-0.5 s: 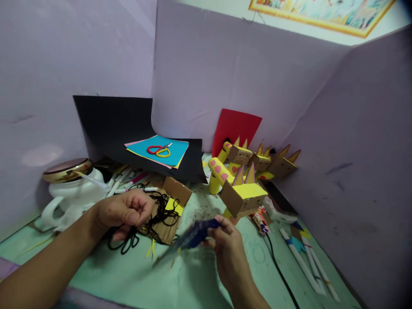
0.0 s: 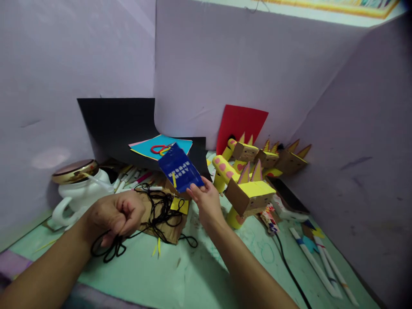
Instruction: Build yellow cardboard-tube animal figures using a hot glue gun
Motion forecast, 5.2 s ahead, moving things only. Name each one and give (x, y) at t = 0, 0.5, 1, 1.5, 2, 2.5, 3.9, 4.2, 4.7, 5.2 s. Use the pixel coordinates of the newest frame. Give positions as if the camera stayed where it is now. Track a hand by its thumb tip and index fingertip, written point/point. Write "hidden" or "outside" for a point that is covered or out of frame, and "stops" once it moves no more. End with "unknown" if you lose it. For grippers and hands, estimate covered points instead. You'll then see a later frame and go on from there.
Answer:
blue printed cardboard piece with brown back: (180, 169) (155, 188) (155, 188) (170, 153) (184, 158) stops
looped length of black yarn: (111, 248) (125, 262) (128, 269) (131, 270) (137, 283) (179, 210) (209, 225) stops
left hand: (122, 229)/(121, 234) (141, 244)/(137, 249) (151, 255)/(146, 261) (156, 257)/(150, 266) (156, 275)/(150, 279) (194, 193)/(184, 196) (214, 212)/(203, 220) (215, 218)/(205, 224) (211, 217)/(205, 226) (207, 219)/(204, 229)
right hand: (191, 183)/(198, 177) (174, 186)/(190, 177) (169, 183)/(176, 185) (177, 159)/(181, 160) (191, 255)/(185, 262) (206, 221)/(196, 214) (213, 230)/(207, 234) (218, 229)/(217, 229) (219, 228)/(226, 235) (218, 233)/(215, 230)

